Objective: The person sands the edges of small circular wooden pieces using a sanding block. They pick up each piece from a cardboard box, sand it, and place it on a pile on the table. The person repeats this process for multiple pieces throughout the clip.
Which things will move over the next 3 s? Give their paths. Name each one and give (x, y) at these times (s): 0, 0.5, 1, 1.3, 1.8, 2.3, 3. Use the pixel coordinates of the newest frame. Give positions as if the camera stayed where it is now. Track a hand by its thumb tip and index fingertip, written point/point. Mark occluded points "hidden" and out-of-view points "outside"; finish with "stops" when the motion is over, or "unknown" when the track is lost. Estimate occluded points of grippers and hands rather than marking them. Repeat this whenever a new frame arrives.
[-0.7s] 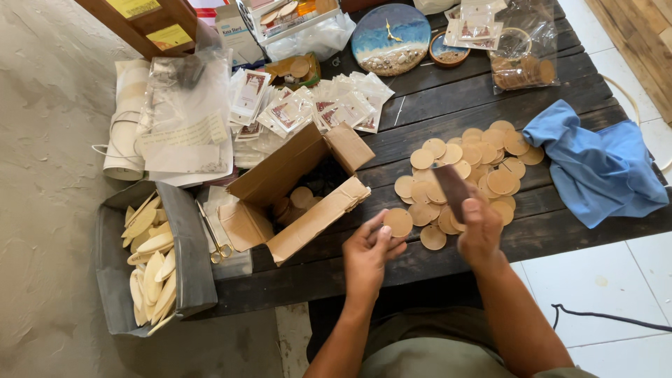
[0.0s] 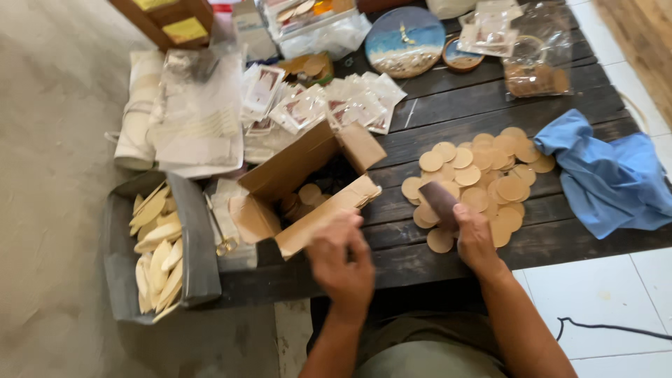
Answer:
dark brown sanding block: (441, 204) (363, 220) (365, 229) (361, 227) (359, 218) (429, 205) (419, 249)
round wooden disc: hidden hidden hidden hidden (318, 189) (357, 218) (391, 206)
open cardboard box: (311, 190) (318, 208) (325, 210) (323, 205) (314, 206) (307, 186) (307, 186)
left hand: (356, 225)/(361, 214) (327, 252)/(319, 241) (333, 209)/(327, 203) (333, 219)/(323, 198) (318, 192)/(318, 185) (345, 221)/(351, 207) (384, 212)/(385, 219)
right hand: (461, 208)/(448, 211) (381, 222)/(359, 211) (383, 222)/(365, 220) (380, 219)/(361, 220) (376, 210)/(358, 213) (454, 202)/(435, 193) (416, 258)/(414, 247)

